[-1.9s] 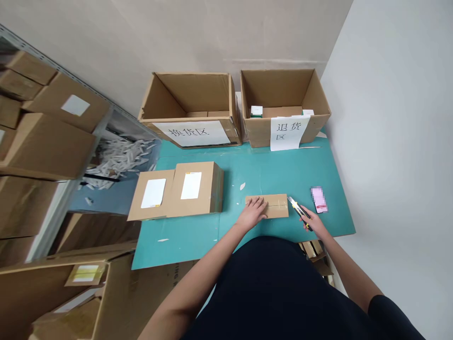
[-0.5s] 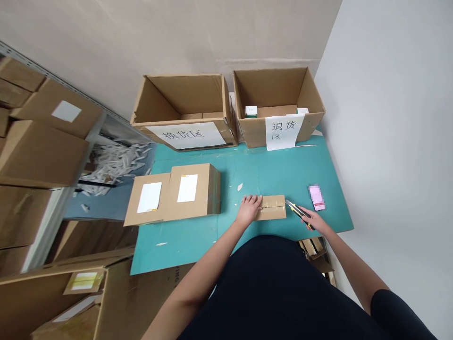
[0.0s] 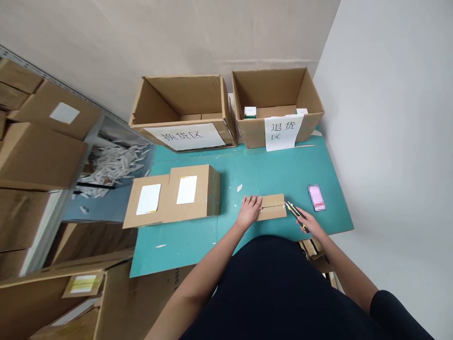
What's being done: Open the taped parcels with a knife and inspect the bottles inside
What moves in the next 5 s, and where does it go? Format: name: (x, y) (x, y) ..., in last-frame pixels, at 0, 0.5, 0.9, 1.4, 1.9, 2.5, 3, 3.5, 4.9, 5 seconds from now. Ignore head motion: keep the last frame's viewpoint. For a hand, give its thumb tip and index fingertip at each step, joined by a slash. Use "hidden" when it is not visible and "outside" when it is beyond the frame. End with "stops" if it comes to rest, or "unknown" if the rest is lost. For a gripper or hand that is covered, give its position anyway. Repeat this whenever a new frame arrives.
yellow and black utility knife: (297, 216) (301, 220) (300, 217) (301, 216) (302, 221) (306, 218) (289, 189) (284, 201) (288, 203) (289, 203)
left hand: (259, 207)/(262, 198) (259, 209)/(263, 198) (264, 215)/(267, 208) (267, 222)/(270, 207) (267, 221)/(269, 207) (265, 221)/(268, 206) (254, 220)/(253, 220) (258, 211)/(251, 204) (271, 221)/(278, 195) (270, 222)/(278, 199)
right hand: (298, 217)/(296, 207) (301, 222)/(299, 212) (301, 220)/(299, 210) (302, 219)/(299, 209) (302, 224)/(298, 214) (306, 221)/(304, 211) (289, 193)/(287, 189) (283, 205)/(283, 200) (287, 205)/(288, 203) (288, 206)/(289, 203)

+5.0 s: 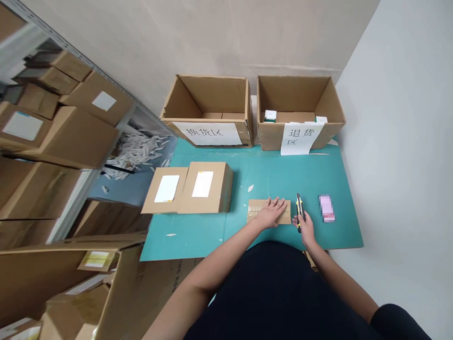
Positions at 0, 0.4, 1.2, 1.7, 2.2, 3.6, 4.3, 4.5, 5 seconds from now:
yellow and black utility knife: (299, 211) (303, 220) (304, 220) (305, 223) (305, 225) (308, 224) (307, 216) (310, 211) (307, 207)
left hand: (277, 227)/(289, 205) (274, 226)/(281, 204) (273, 226)/(279, 205) (273, 227)/(278, 206) (273, 227)/(277, 206) (273, 228)/(278, 207) (275, 227)/(278, 206) (274, 228)/(276, 207) (262, 227)/(267, 219)
right hand: (298, 213)/(299, 211) (303, 222)/(302, 215) (303, 223)/(301, 213) (305, 227)/(301, 216) (307, 229)/(301, 218) (309, 227)/(306, 217) (307, 218)/(307, 218) (307, 212)/(305, 213) (306, 210)/(308, 209)

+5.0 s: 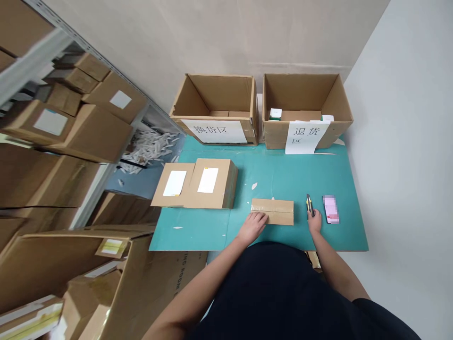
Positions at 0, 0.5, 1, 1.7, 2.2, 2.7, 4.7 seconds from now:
left hand: (264, 225)/(270, 217) (265, 221)/(272, 215) (268, 221)/(272, 214) (268, 220)/(270, 215) (272, 229)/(273, 222) (266, 215)/(266, 214) (263, 221)/(267, 212)
right hand: (309, 210)/(312, 209) (287, 208)/(285, 199) (280, 211)/(275, 200) (284, 197)/(279, 195) (283, 192)/(281, 190) (279, 218)/(280, 220) (281, 208)/(277, 205)

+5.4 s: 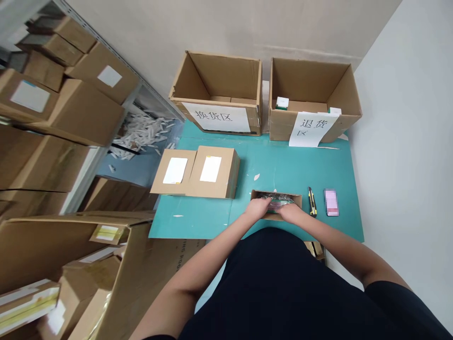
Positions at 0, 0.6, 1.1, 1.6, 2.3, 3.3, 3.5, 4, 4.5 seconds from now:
small brown cardboard parcel: (276, 205) (276, 203) (275, 206) (274, 204) (279, 198) (276, 183) (276, 180) (279, 178) (279, 178)
white and green product box: (277, 204) (276, 204) (275, 207) (275, 205) (272, 197) (294, 176) (298, 177) (285, 205) (277, 205)
left hand: (267, 204)/(268, 205) (268, 203)/(271, 198) (266, 210)/(272, 202) (268, 201)/(273, 198) (258, 192)/(256, 183) unknown
right hand: (281, 214)/(277, 215) (278, 211)/(270, 207) (278, 208)/(271, 203) (277, 208)/(271, 199) (284, 208)/(277, 190) (292, 189)/(297, 167) (296, 193)/(301, 168) (284, 217)/(287, 194) (280, 212)/(278, 195)

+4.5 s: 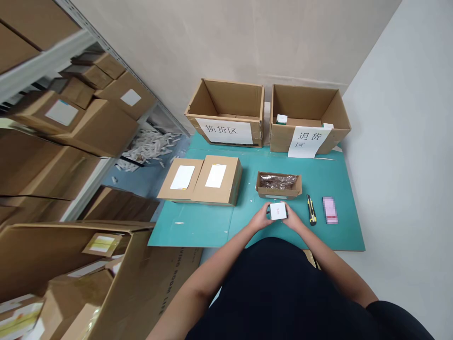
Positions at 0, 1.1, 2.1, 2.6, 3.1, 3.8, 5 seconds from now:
right hand: (281, 218)/(279, 202) (277, 218)/(270, 205) (279, 200)/(273, 196) (281, 193)/(282, 191) (279, 208)/(272, 204) (272, 210)/(274, 203) (284, 208)/(276, 202)

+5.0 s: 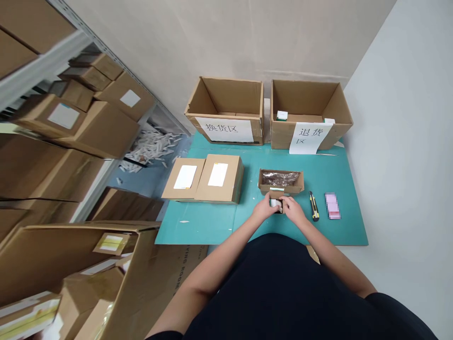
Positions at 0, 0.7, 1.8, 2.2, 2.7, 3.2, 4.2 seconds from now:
white and green product box: (276, 203) (276, 203) (276, 203) (276, 203) (270, 202) (264, 201) (263, 197)
cream bottle with lid: hidden (277, 205) (276, 206) (276, 205) (275, 198) (290, 202) (284, 200)
left hand: (277, 207)/(271, 194) (277, 210)/(273, 193) (272, 196)/(271, 199) (271, 197)/(272, 200) (266, 194)/(267, 197) (257, 195)/(260, 193) (270, 197)/(286, 206)
right hand: (286, 204)/(279, 199) (286, 205)/(279, 200) (276, 207)/(276, 203) (275, 208)/(274, 203) (280, 202)/(278, 188) (301, 199)/(297, 182) (305, 183)/(296, 171)

